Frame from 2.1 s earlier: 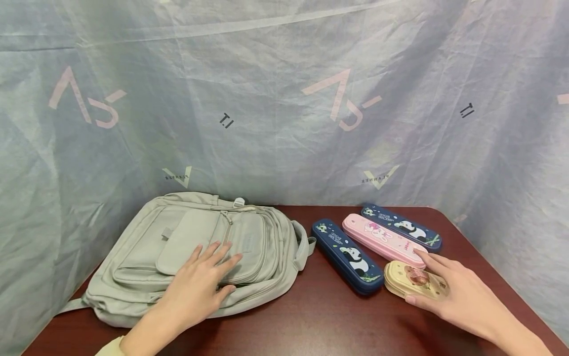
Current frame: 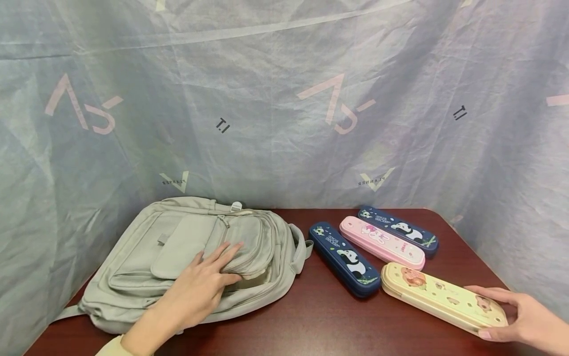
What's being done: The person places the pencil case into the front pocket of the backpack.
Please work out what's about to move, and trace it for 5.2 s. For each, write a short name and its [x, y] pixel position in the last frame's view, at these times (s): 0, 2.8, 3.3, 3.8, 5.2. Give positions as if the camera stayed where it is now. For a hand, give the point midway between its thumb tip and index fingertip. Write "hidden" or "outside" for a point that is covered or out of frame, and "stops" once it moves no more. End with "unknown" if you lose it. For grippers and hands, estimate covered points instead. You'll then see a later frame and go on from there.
yellow pencil case: [444, 299] hidden hidden [450, 293] [412, 261]
left hand: [234, 279] [206, 251] [199, 246] [194, 239] [176, 232]

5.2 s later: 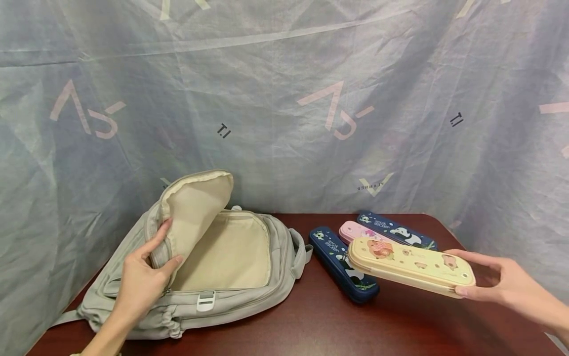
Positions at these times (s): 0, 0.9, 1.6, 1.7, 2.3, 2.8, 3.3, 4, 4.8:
yellow pencil case: [412, 266] [373, 254] [349, 250] [346, 248] [326, 242] [306, 237] [287, 233] [270, 231] [240, 235]
left hand: [177, 237] [169, 237] [166, 237] [167, 237] [164, 239] [162, 237] [162, 237] [161, 240] [159, 242]
right hand: [453, 270] [410, 255] [385, 250] [380, 248] [360, 241] [338, 236] [318, 231] [300, 228] [269, 230]

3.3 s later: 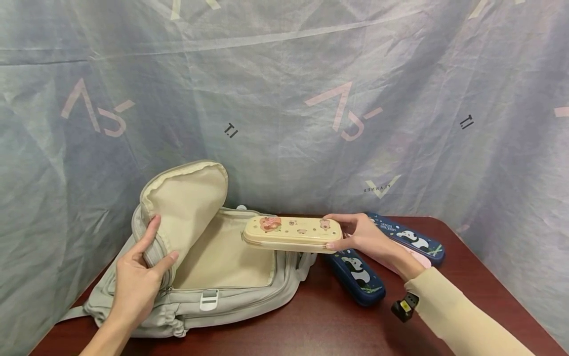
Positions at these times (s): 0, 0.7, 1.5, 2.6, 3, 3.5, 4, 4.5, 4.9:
yellow pencil case: [293, 233] [275, 232] [244, 235] [224, 239] [216, 244] [214, 246] stops
right hand: [323, 232] [306, 229] [274, 230] [252, 232] [245, 236] [242, 240] [241, 244] [245, 242] [247, 243]

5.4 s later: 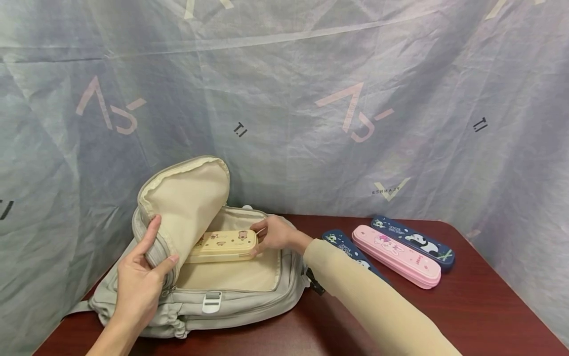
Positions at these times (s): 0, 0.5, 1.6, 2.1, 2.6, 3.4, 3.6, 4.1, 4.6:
navy panda pencil case: [355, 255] [355, 255] [355, 255] [355, 255] [355, 255] [355, 255] [355, 255] [355, 255] [361, 271]
right hand: [250, 242] [246, 243] [272, 236] [326, 249] [369, 272] [390, 289] [388, 290] [377, 287] [373, 284]

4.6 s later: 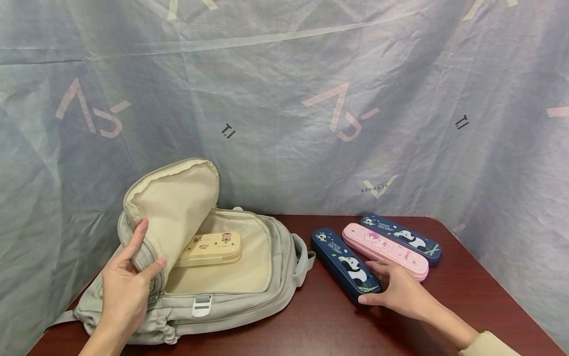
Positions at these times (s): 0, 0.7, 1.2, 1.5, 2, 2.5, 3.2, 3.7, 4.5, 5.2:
navy panda pencil case: [347, 266] [347, 266] [357, 275] [360, 276] [364, 277] [368, 283] [371, 284] [374, 287] stops
right hand: [363, 281] [363, 282] [380, 290] [386, 291] [389, 293] [398, 295] [405, 295] [408, 296] stops

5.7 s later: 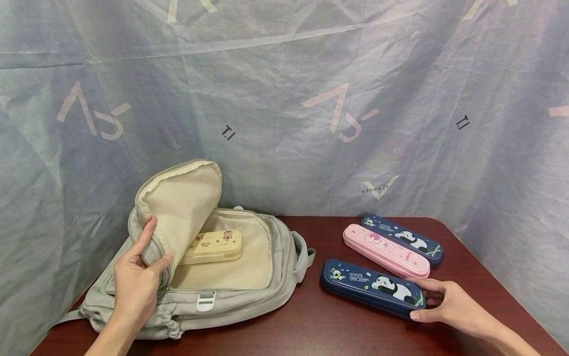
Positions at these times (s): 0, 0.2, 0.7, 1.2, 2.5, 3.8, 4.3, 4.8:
navy panda pencil case: [373, 289] [373, 289] [374, 286] [369, 273] [322, 258] [257, 259] [240, 261] [227, 264]
right hand: [412, 295] [413, 294] [416, 288] [411, 276] [360, 255] [293, 251] [276, 254] [265, 256]

